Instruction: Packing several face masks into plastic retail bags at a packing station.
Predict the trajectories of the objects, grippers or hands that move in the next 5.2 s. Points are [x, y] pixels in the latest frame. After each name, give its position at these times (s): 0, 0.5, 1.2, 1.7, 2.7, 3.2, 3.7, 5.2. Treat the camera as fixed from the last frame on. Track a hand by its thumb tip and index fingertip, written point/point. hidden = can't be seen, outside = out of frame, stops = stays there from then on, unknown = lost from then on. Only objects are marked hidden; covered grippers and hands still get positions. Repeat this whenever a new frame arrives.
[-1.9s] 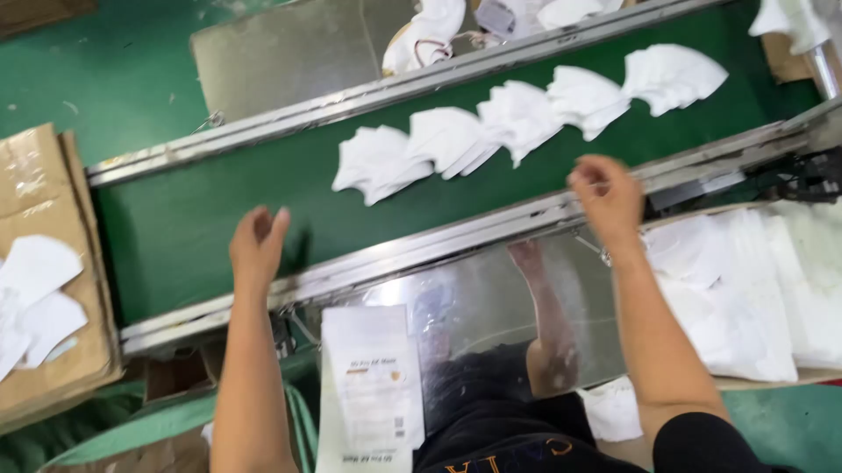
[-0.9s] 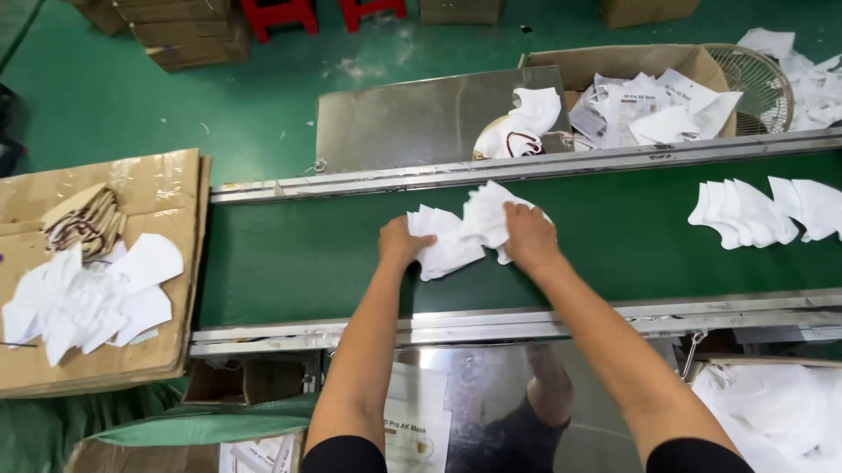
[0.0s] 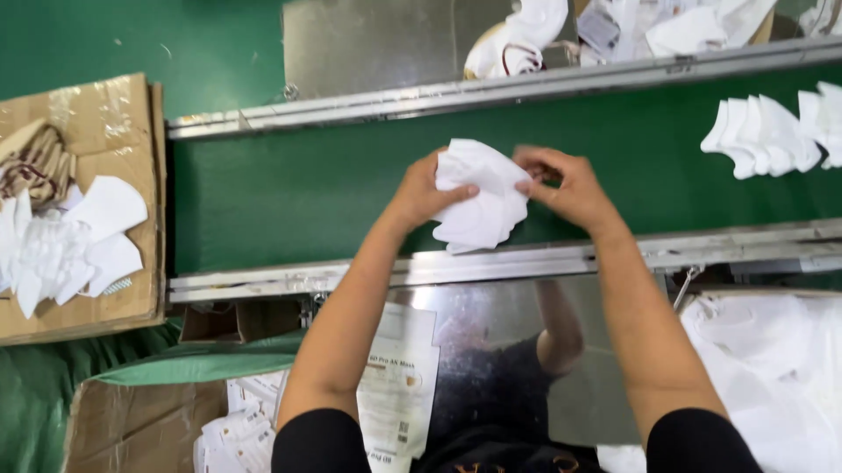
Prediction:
stack of white face masks: [479, 194] [514, 182] [472, 172] [535, 248] [513, 355] [542, 411] [514, 393] [535, 351]
printed plastic retail bag: [397, 384] [397, 384] [397, 384] [397, 384] [397, 384] [397, 384] [397, 384] [493, 407]
left hand: [475, 191]/[467, 158] [508, 201]/[493, 135] [484, 197]/[475, 121] [442, 247]/[408, 178] [483, 321]/[478, 304] [549, 391]/[531, 342] [507, 407]/[511, 355] [508, 382]/[514, 374]
right hand: [523, 198]/[531, 137] [520, 199]/[522, 151] [455, 191]/[487, 121] [504, 234]/[508, 218] [573, 362]/[577, 364] [559, 417]/[547, 347] [514, 401]/[525, 353] [527, 366]/[524, 330]

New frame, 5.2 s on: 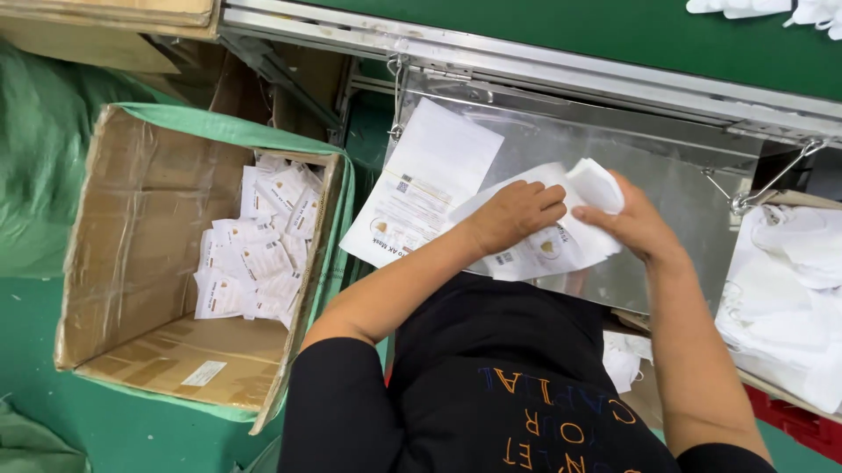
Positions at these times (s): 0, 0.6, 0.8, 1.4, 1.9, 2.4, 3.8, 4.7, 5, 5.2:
stack of white face masks: [593, 194] [684, 246] [629, 200] [627, 180] [603, 181] [589, 199] hidden hidden hidden hidden
printed plastic retail bag: [529, 239] [552, 185] [543, 217] [552, 217] [554, 234] [536, 248] [550, 239] [698, 202] stops
stack of printed plastic bags: [421, 187] [421, 187] [421, 187] [421, 187] [421, 187] [421, 187] [421, 187] [421, 204] [478, 184] [475, 175]
left hand: [547, 225]/[557, 217] [562, 213]/[565, 202] [576, 230]/[583, 221] [589, 234]/[594, 226] [599, 223]/[594, 155] [582, 228]/[574, 177] [553, 198]/[547, 196] [404, 203]/[396, 199] [309, 172]/[305, 171] [292, 98]/[283, 104]
right hand: [572, 214]/[579, 181] [704, 243]/[686, 226] [634, 190]/[627, 160] [618, 207]/[608, 157] [607, 221]/[608, 170] [596, 240]/[588, 209] [554, 222]/[559, 216] [437, 211]/[442, 192] [492, 154]/[476, 137] [479, 143]/[458, 131]

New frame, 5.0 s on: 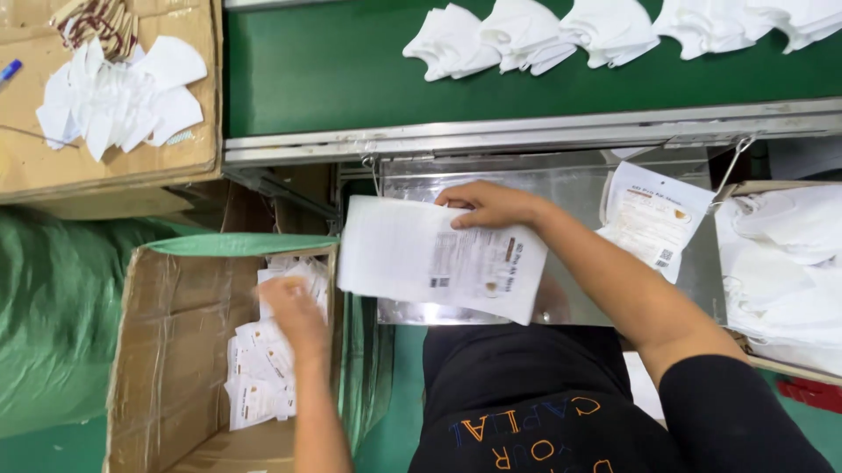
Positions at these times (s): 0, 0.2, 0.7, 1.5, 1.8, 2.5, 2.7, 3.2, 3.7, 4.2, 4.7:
stack of white face masks: [579, 35] [579, 35] [539, 40] [459, 49] [473, 47] [458, 63] [458, 62] [495, 72] [476, 65] [459, 80] [425, 91]
left hand: [300, 284]/[296, 285] [271, 231]/[265, 238] [394, 57]/[356, 68] [424, 58]/[422, 72] [464, 91]/[447, 37] [464, 142]/[440, 73] [472, 100]/[447, 26] outside/[335, 7] [476, 119]/[477, 52] [473, 131]/[436, 37] [418, 80]/[414, 81]
right hand: [450, 227]/[434, 216] [443, 218]/[423, 213] [660, 52]/[670, 46] [492, 69]/[497, 32] [492, 85]/outside [458, 120]/[472, 22] [460, 121]/[467, 38] [499, 96]/[504, 44] [487, 108]/[511, 11] [474, 117]/[481, 64] [447, 114]/[450, 84]

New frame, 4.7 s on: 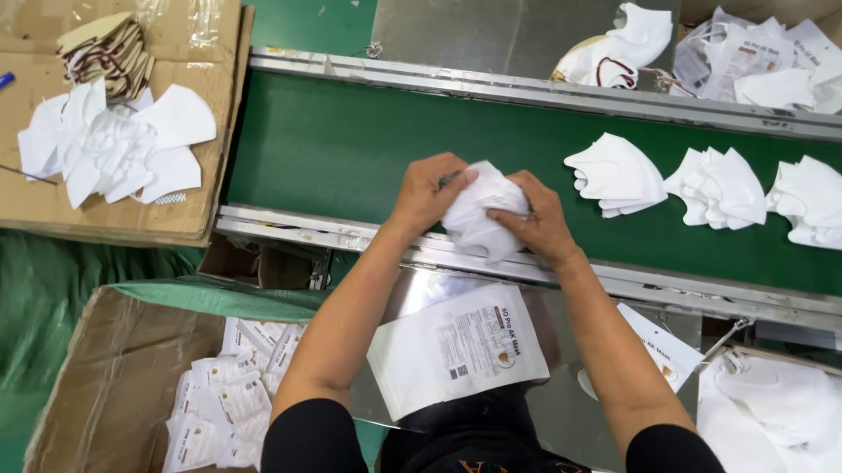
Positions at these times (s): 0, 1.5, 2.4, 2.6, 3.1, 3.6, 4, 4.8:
stack of white face masks: [484, 210] [598, 258] [539, 353] [545, 363] [540, 351] [566, 307] [524, 291] [628, 440]
stack of printed plastic bags: [458, 351] [458, 351] [434, 356] [419, 342] stops
printed plastic retail bag: [479, 343] [479, 343] [442, 317] [437, 310] [437, 310] [451, 292] [479, 364] [503, 351]
left hand: [472, 177]/[466, 174] [446, 231]/[445, 218] [500, 385]/[488, 303] [532, 380]/[550, 338] [503, 322]/[499, 295] [447, 273]/[446, 263] [496, 327]/[505, 324] [518, 350]/[520, 340]
right hand: [492, 216]/[502, 189] [554, 230]/[551, 218] [536, 353]/[546, 325] [533, 376]/[545, 343] [542, 369]/[545, 339] [578, 311]/[588, 286] [523, 307]/[527, 281] [587, 379]/[591, 344]

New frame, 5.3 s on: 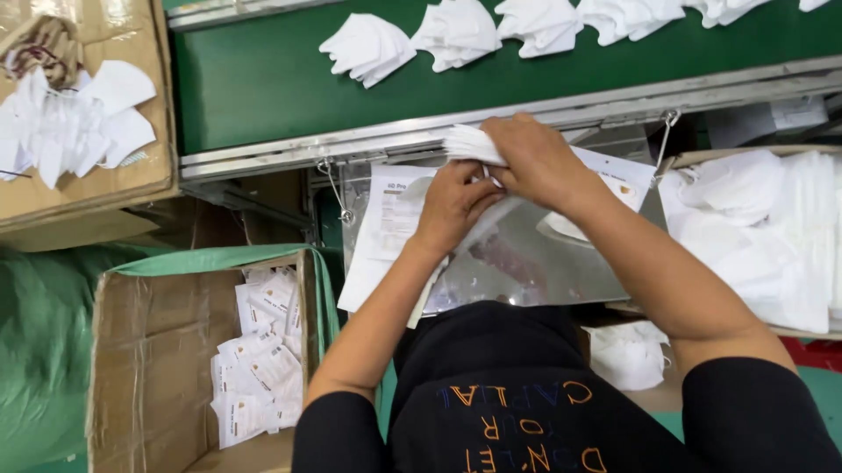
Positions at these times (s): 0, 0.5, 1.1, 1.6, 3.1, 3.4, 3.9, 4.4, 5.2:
stack of white face masks: [476, 147] [482, 182] [506, 218] hidden hidden hidden hidden hidden hidden
stack of white face masks: [503, 30] [503, 30] [503, 30] [503, 30] [503, 30] outside outside outside outside
printed plastic retail bag: [480, 217] [478, 234] [487, 260] [491, 253] [530, 197] [523, 195] stops
left hand: [501, 198]/[497, 186] [483, 216]/[462, 166] [504, 237]/[491, 214] [491, 221]/[483, 212] [498, 165]/[480, 143] [271, 53]/[263, 55] [304, 78]/[271, 79] [398, 69]/[380, 31] [442, 102]/[437, 39]
right hand: [494, 168]/[486, 132] [505, 214]/[484, 177] [520, 240]/[509, 227] [503, 240]/[491, 226] [504, 59]/[542, 6] [477, 8]/[480, 0] [346, 89]/[355, 37] [433, 102]/[424, 46] [430, 85]/[441, 22]

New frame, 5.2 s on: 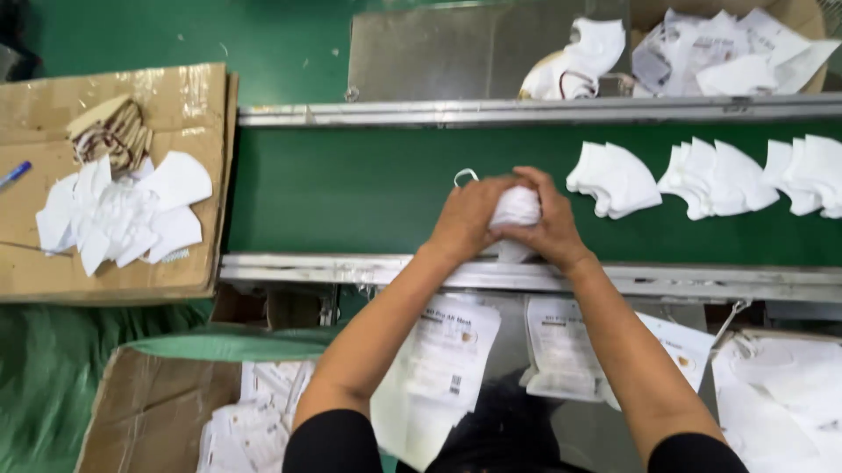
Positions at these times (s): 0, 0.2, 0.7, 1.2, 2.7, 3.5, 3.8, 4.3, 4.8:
stack of white face masks: [513, 213] [500, 215] [463, 220] [542, 230] [539, 431] [570, 376] [586, 373] outside [587, 377]
printed plastic retail bag: [451, 349] [451, 349] [451, 349] [451, 349] [451, 349] [517, 414] [525, 419] [525, 387] [575, 418]
left hand: [502, 243]/[509, 185] [499, 256]/[481, 183] [472, 251]/[460, 173] [431, 228]/[408, 198] [517, 415]/[513, 368] [522, 393]/[526, 382] [522, 402]/[527, 397] [534, 397]/[539, 390] [561, 403]/[566, 396]
right hand: [495, 235]/[518, 173] [484, 218]/[514, 180] [454, 230]/[481, 173] [545, 195]/[542, 189] [522, 437]/[533, 386] [533, 387]/[535, 335] [554, 378]/[551, 345] [622, 430]/[617, 388] [573, 370]/[571, 322]

